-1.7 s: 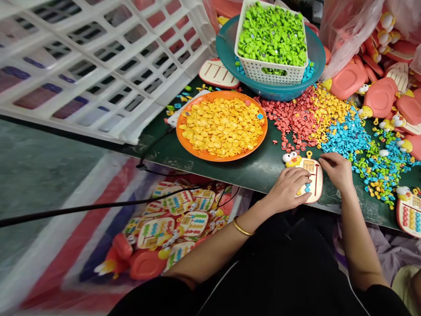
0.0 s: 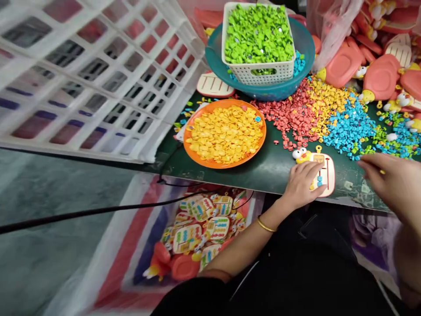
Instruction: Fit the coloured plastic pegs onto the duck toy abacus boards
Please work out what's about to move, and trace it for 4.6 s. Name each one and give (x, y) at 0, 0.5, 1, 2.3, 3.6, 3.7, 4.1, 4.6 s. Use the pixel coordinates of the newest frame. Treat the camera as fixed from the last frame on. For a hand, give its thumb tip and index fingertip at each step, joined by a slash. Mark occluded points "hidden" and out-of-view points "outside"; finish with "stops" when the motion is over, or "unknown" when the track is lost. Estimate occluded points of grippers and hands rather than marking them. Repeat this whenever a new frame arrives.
left hand: (325, 185)/(323, 167) (326, 186)/(328, 169) (326, 187)/(324, 172) (332, 185)/(333, 164) (336, 189)/(336, 166) stops

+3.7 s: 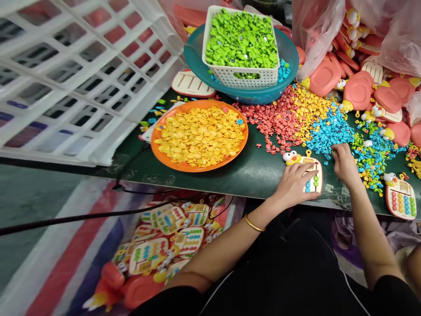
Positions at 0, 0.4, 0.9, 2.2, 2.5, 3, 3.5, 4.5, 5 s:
left hand: (319, 194)/(318, 172) (318, 193)/(317, 169) (319, 194)/(318, 170) (327, 198)/(330, 191) (319, 190)/(321, 184) (333, 192)/(334, 195) (312, 176)/(313, 175) (294, 173)/(296, 166) (304, 175)/(309, 182)
right hand: (332, 155)/(326, 151) (316, 162)/(312, 162) (339, 155)/(334, 157) (363, 184)/(359, 183) (362, 181)/(360, 179) (338, 194)/(335, 194) (322, 178)/(317, 177) (305, 149)/(303, 151) (309, 181)/(306, 176)

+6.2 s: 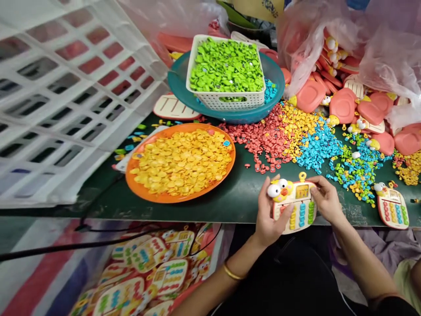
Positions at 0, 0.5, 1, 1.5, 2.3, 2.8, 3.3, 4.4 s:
duck abacus board: (294, 205) (210, 253) outside stops
duck abacus board: (342, 106) (341, 103) (287, 230) (290, 209) (293, 205) (292, 209) (293, 205) (295, 205)
left hand: (291, 203)/(270, 177) (214, 274)/(229, 239) (289, 220)/(274, 185) (287, 196)/(286, 181) (301, 225)/(294, 192) (298, 224)/(293, 196) (297, 218)/(295, 198) (293, 214)/(296, 197)
right hand: (309, 188)/(303, 186) (340, 117)/(337, 105) (293, 190)/(289, 189) (301, 180)/(298, 183) (303, 197)/(299, 201) (274, 170)/(275, 173) (308, 191)/(303, 193) (313, 189)/(308, 190)

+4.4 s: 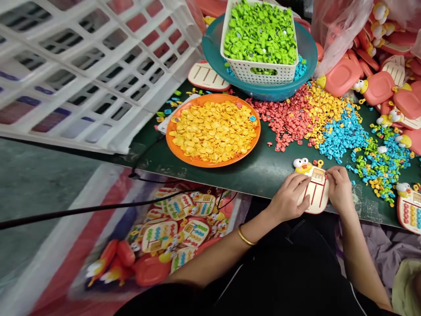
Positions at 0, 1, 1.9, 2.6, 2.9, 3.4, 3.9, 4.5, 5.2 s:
left hand: (309, 196)/(314, 180) (307, 191)/(307, 184) (311, 192)/(307, 186) (309, 190)/(307, 177) (307, 188)/(307, 175) (307, 188)/(313, 181) (312, 188)/(308, 182) (316, 192)/(307, 186) (314, 191)/(312, 175)
right hand: (331, 176)/(325, 176) (330, 177)/(326, 175) (317, 156)/(312, 155) (320, 186)/(311, 181) (316, 143)/(311, 143) (325, 173)/(318, 168) (327, 168)/(320, 166) (322, 148)/(317, 146) (329, 167)/(327, 171)

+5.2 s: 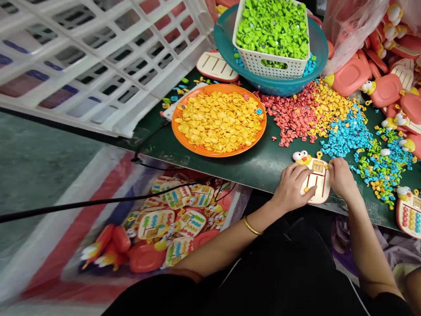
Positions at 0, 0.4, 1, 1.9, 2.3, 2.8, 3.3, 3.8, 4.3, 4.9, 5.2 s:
left hand: (316, 188)/(314, 173) (314, 187)/(313, 180) (312, 191)/(311, 168) (313, 186)/(312, 178) (313, 187)/(310, 180) (313, 187)/(318, 175) (313, 185)/(312, 173) (315, 185)/(325, 177) (319, 190)/(321, 174) (318, 189)/(319, 172) (321, 189)/(324, 177)
right hand: (332, 166)/(329, 169) (325, 177)/(317, 174) (315, 172)/(310, 173) (333, 159)/(328, 158) (323, 170)/(317, 171) (322, 151)/(318, 152) (322, 176)/(314, 171) (324, 163)/(320, 161) (336, 161)/(332, 158) (326, 172)/(318, 168) (338, 160)/(334, 159)

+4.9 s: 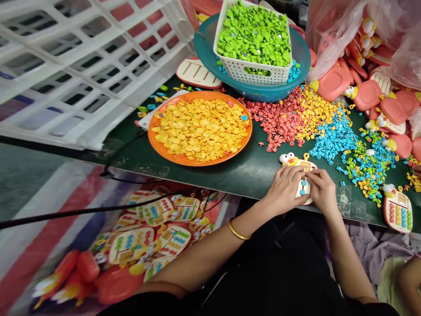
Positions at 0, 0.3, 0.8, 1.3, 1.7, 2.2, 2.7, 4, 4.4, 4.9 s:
handful of green pegs: hidden hidden hidden hidden hidden hidden hidden hidden (253, 24) (245, 19)
left hand: (308, 193)/(308, 175) (310, 193)/(313, 180) (310, 193)/(306, 181) (316, 192)/(323, 175) (314, 188)/(318, 177) (315, 192)/(309, 185) (315, 188)/(312, 180) (243, 12)/(235, 5) unknown
right hand: (315, 175)/(307, 172) (326, 163)/(322, 162) (333, 172)/(327, 166) (344, 157)/(343, 158) (317, 167)/(312, 165) (315, 180)/(307, 179) (317, 186)/(306, 183) (302, 45)/(302, 41) (259, 16)/(261, 31) (256, 3)/(254, 19)

